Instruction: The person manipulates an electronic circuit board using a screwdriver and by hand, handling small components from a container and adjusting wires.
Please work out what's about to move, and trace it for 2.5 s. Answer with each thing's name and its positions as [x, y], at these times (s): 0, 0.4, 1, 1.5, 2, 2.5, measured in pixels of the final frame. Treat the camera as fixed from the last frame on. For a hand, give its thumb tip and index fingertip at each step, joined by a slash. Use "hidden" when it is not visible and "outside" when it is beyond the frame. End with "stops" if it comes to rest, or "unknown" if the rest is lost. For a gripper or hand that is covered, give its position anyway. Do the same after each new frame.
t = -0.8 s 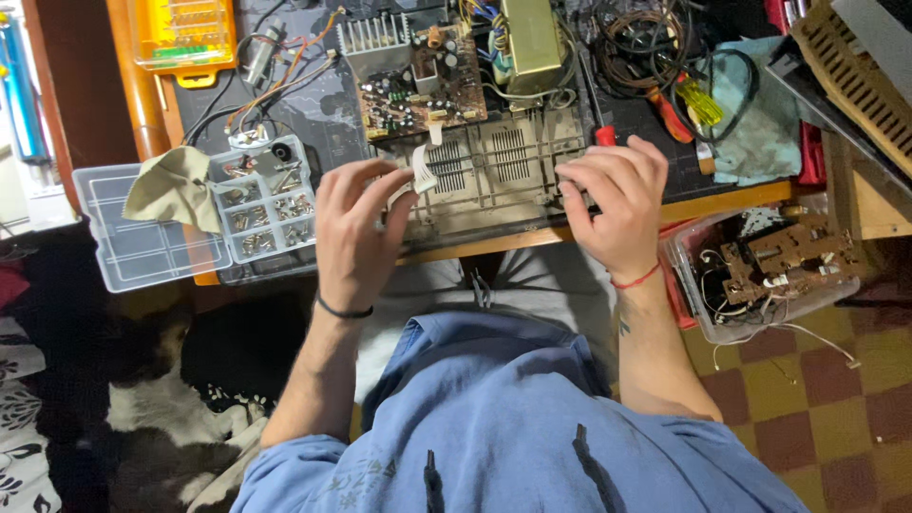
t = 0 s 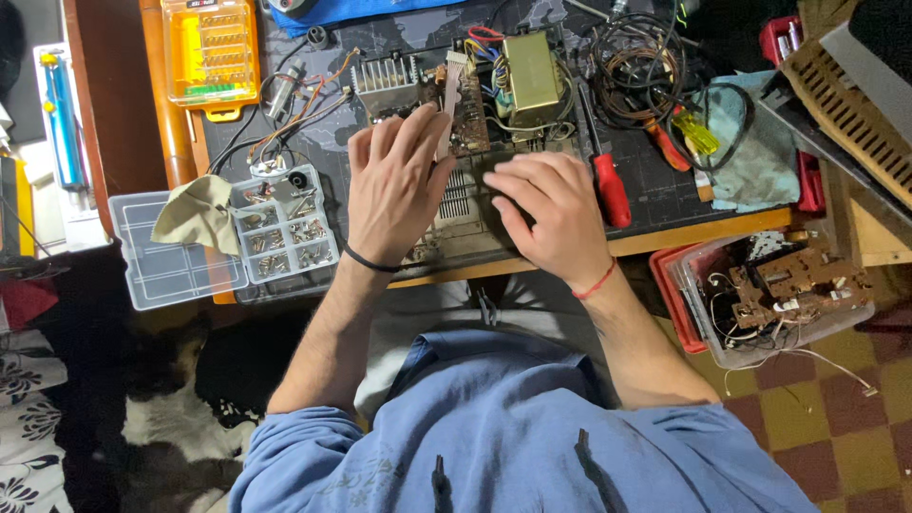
white ribbon cable: [450, 93] [448, 87] [425, 96] [422, 97] [440, 108] [440, 108]
left hand: [452, 160]/[448, 119] [452, 163]/[449, 121] [451, 161]/[446, 125] [453, 152]/[444, 125] [395, 141]/[400, 119] [359, 163]/[404, 98]
right hand: [496, 195]/[486, 179] [466, 130]/[457, 89] [452, 94]/[438, 97] [445, 89]/[430, 85] [480, 171]/[463, 161] [510, 192]/[488, 189]

